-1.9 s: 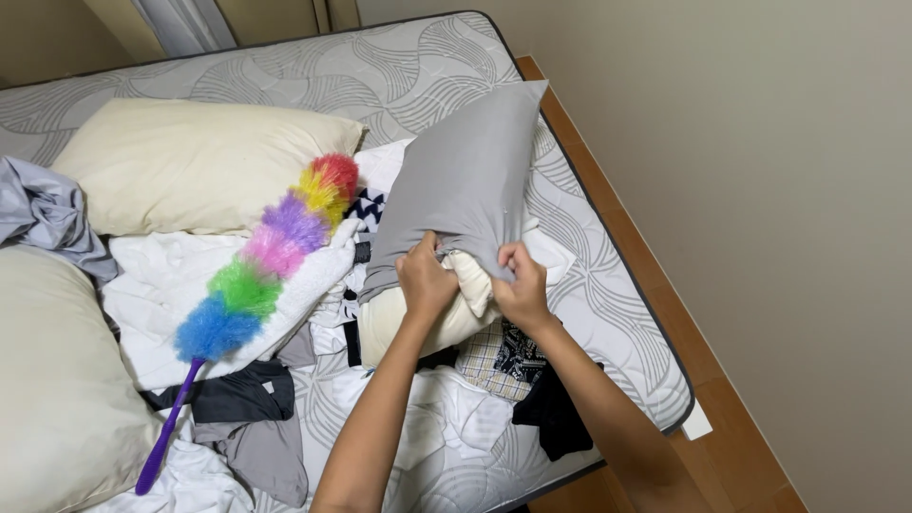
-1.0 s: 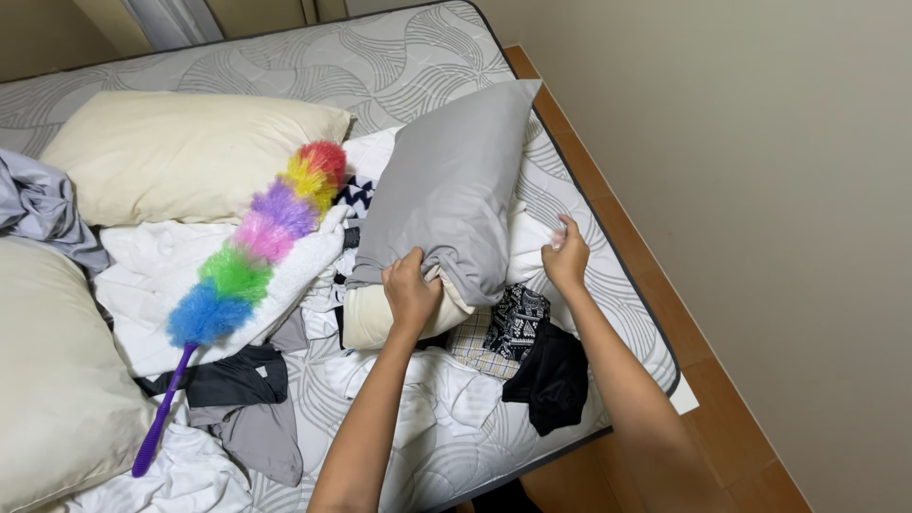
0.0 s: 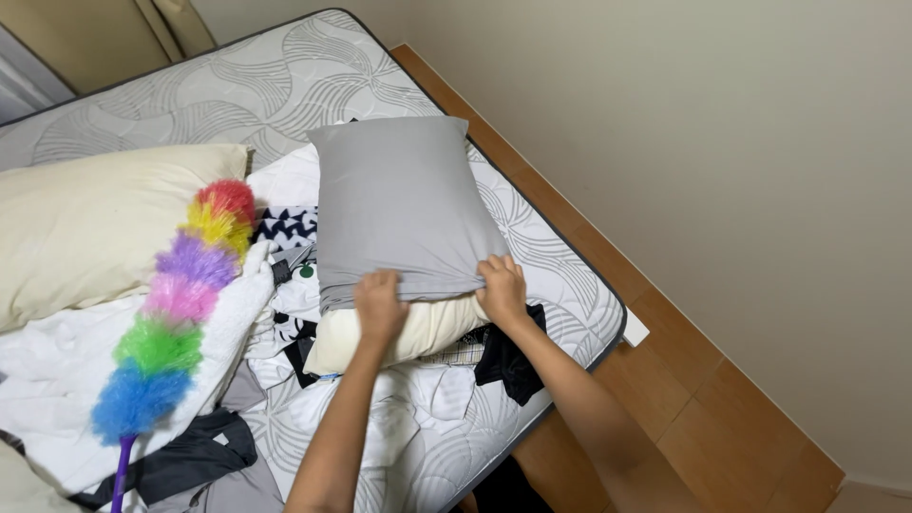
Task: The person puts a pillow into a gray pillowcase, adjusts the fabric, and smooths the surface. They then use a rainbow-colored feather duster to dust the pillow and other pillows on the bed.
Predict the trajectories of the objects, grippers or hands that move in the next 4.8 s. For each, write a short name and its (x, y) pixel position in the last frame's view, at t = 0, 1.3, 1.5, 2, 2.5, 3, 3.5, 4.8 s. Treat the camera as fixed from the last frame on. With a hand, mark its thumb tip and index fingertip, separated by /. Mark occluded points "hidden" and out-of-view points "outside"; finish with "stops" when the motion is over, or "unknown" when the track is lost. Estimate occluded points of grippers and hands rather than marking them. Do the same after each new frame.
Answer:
gray pillowcase: (402, 209) (423, 204) (438, 207) (417, 202) (401, 235) (406, 201) (395, 144) (346, 292)
cream pillow: (406, 331) (440, 305) (473, 312) (468, 287) (410, 361) (439, 304) (439, 198) (383, 186)
left hand: (397, 300)/(395, 279) (348, 254)/(348, 244) (378, 240)/(374, 234) (277, 233)/(266, 221) (339, 306)/(339, 275) (320, 267)/(319, 242) (247, 234)/(236, 198) (328, 228)/(321, 207)
right hand: (482, 287)/(477, 273) (449, 290)/(460, 260) (406, 315)/(409, 270) (379, 231)/(372, 215) (391, 346)/(397, 318) (508, 279)/(516, 276) (560, 128)/(547, 122) (430, 318)/(424, 268)

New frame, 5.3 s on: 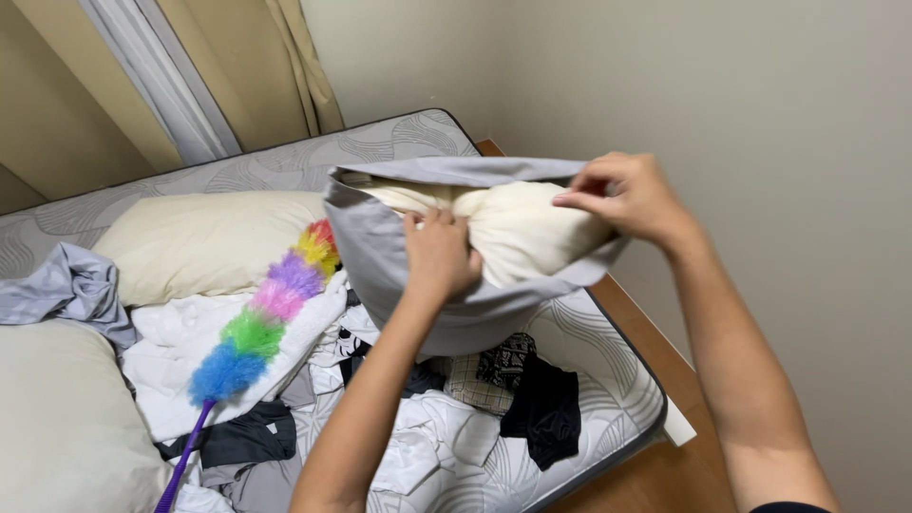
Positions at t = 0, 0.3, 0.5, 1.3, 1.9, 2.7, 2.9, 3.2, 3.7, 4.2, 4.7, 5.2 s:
gray pillowcase: (463, 292) (471, 288) (465, 295) (449, 277) (447, 263) (443, 237) (451, 244) (463, 258) (449, 246) (454, 237) (430, 256) (459, 266)
cream pillow: (499, 225) (513, 238) (500, 250) (475, 260) (496, 198) (495, 252) (476, 260) (500, 286) (474, 250) hidden hidden hidden
left hand: (468, 250)/(454, 225) (474, 253)/(449, 218) (467, 268)/(444, 239) (457, 271)/(370, 232) (427, 210)/(390, 208) (472, 254)/(444, 222) (530, 274)/(509, 232) (529, 290)/(523, 250) (466, 227)/(460, 215) (472, 253)/(451, 227) (374, 266)/(340, 251) (359, 240)/(349, 228)
right hand: (558, 207)/(573, 201) (458, 212)/(457, 207) (451, 203)/(452, 198) (405, 194)/(407, 196) (444, 163)/(438, 153) (530, 203)/(531, 184) (528, 215)/(531, 205) (546, 240)/(538, 209) (561, 239)/(549, 215) (521, 264)/(516, 254) (506, 277)/(499, 263) (442, 290)/(445, 286)

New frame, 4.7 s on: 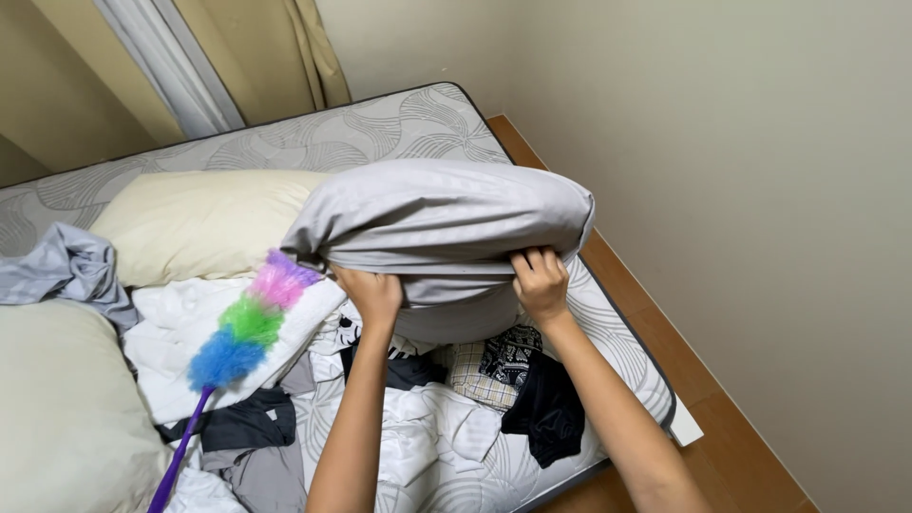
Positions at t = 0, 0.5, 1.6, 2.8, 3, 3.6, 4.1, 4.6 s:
gray pillowcase: (445, 242) (474, 254) (477, 240) (466, 231) (472, 243) (464, 229) (446, 230) (474, 226)
left hand: (388, 249)/(354, 232) (373, 221)/(364, 209) (394, 224)/(378, 237) (345, 177)/(336, 165) (415, 211)/(397, 183) (428, 185)/(373, 135) (363, 202)/(352, 151) (414, 244)/(413, 225)
right hand: (521, 268)/(515, 253) (455, 278)/(458, 274) (421, 212)/(423, 186) (381, 215)/(370, 190) (403, 216)/(396, 192) (496, 267)/(525, 270) (513, 274)/(526, 260) (444, 251)/(438, 238)

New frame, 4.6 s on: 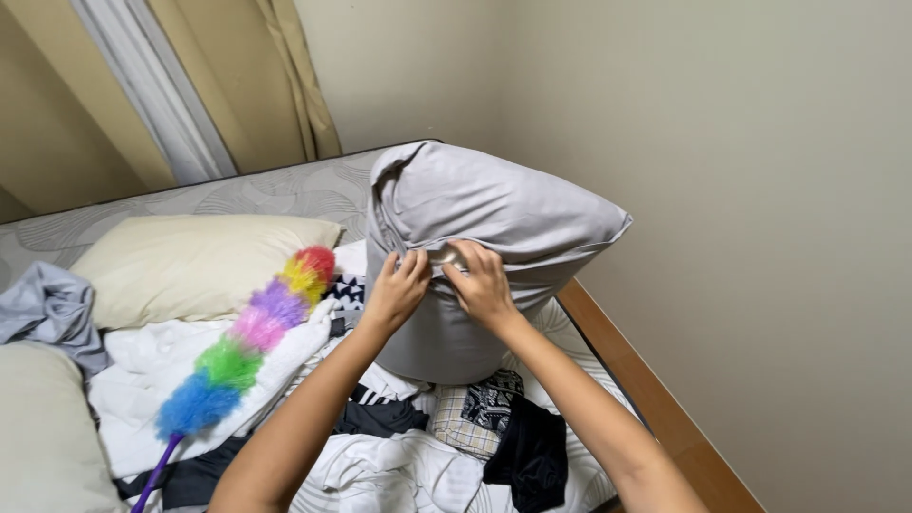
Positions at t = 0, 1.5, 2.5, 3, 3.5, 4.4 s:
gray pillowcase: (477, 254) (482, 254) (472, 270) (442, 254) (453, 250) (459, 388)
left hand: (418, 273)/(418, 254) (413, 246)/(412, 253) (344, 170)/(327, 161) (449, 323)/(375, 310) (330, 280)/(374, 272) (450, 397)/(424, 361)
right hand: (450, 277)/(445, 265) (557, 293)/(560, 288) (626, 239)/(655, 220) (540, 227)/(545, 212) (411, 322)/(441, 314) (461, 386)/(465, 355)

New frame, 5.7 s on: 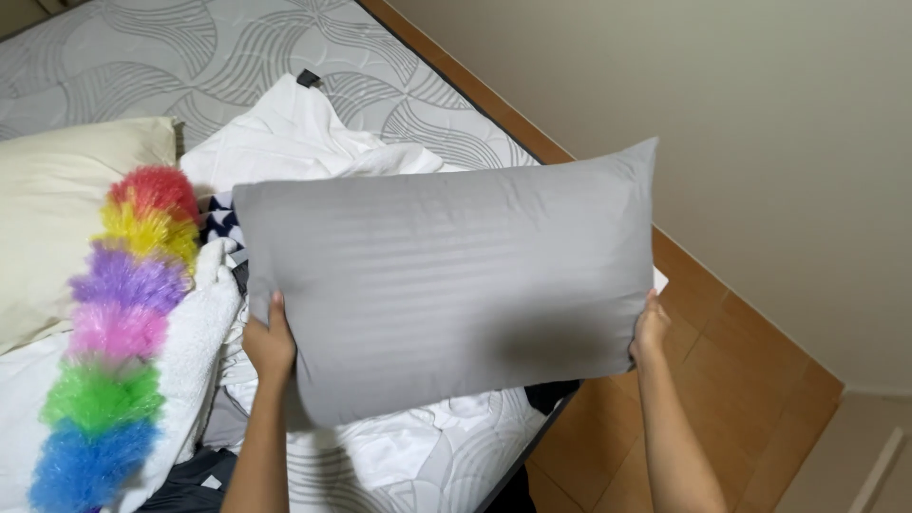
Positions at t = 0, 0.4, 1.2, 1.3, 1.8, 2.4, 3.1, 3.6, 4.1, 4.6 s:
gray pillowcase: (453, 285) (442, 289) (433, 282) (436, 285) (452, 293) (452, 299) (468, 304) (458, 294) (451, 278) (455, 293)
left hand: (279, 299)/(271, 314) (475, 276)/(459, 238) (490, 285)/(481, 249) (491, 284)/(478, 247) (425, 304)/(408, 263) (327, 371)/(271, 352) (320, 377)/(269, 361) (407, 289)/(345, 264) (519, 231)/(480, 197) (504, 268)/(486, 227)
right hand: (651, 286)/(639, 291) (505, 294)/(514, 264) (564, 206)/(586, 204) (550, 209)/(578, 208) (546, 286)/(576, 261) (491, 249)/(523, 227) (276, 316)/(265, 276) (502, 246)/(518, 214) (569, 215)/(584, 203) (577, 239)/(586, 223)

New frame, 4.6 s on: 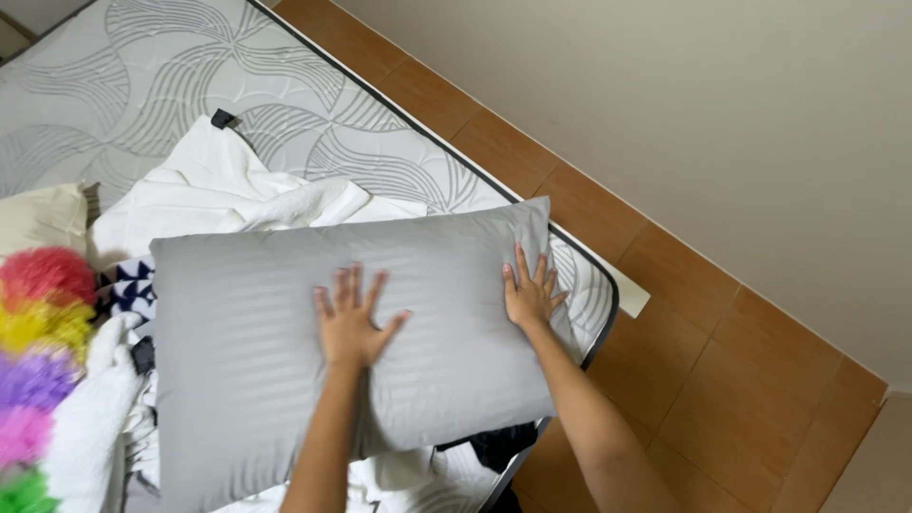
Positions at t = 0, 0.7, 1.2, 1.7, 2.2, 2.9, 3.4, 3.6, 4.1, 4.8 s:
gray pillowcase: (356, 349) (374, 356) (353, 354) (280, 418) (306, 341) (328, 353) (316, 358) (306, 363) (319, 347) (320, 341)
left hand: (406, 318)/(382, 273) (232, 432)/(182, 428) (134, 482)/(154, 474) outside (309, 331)/(272, 303) (248, 346)/(202, 321) (179, 422)/(131, 403) (285, 374)/(239, 350) (293, 399)/(251, 363) (251, 350)/(184, 378)
right hand: (504, 268)/(518, 246) (547, 372)/(567, 362) (583, 344)/(594, 342) (587, 203)/(598, 198) (332, 331)/(337, 287) (387, 264)/(405, 226) (457, 295)/(491, 272) (356, 351)/(357, 317) (408, 362)/(422, 312) (433, 297)/(438, 250)

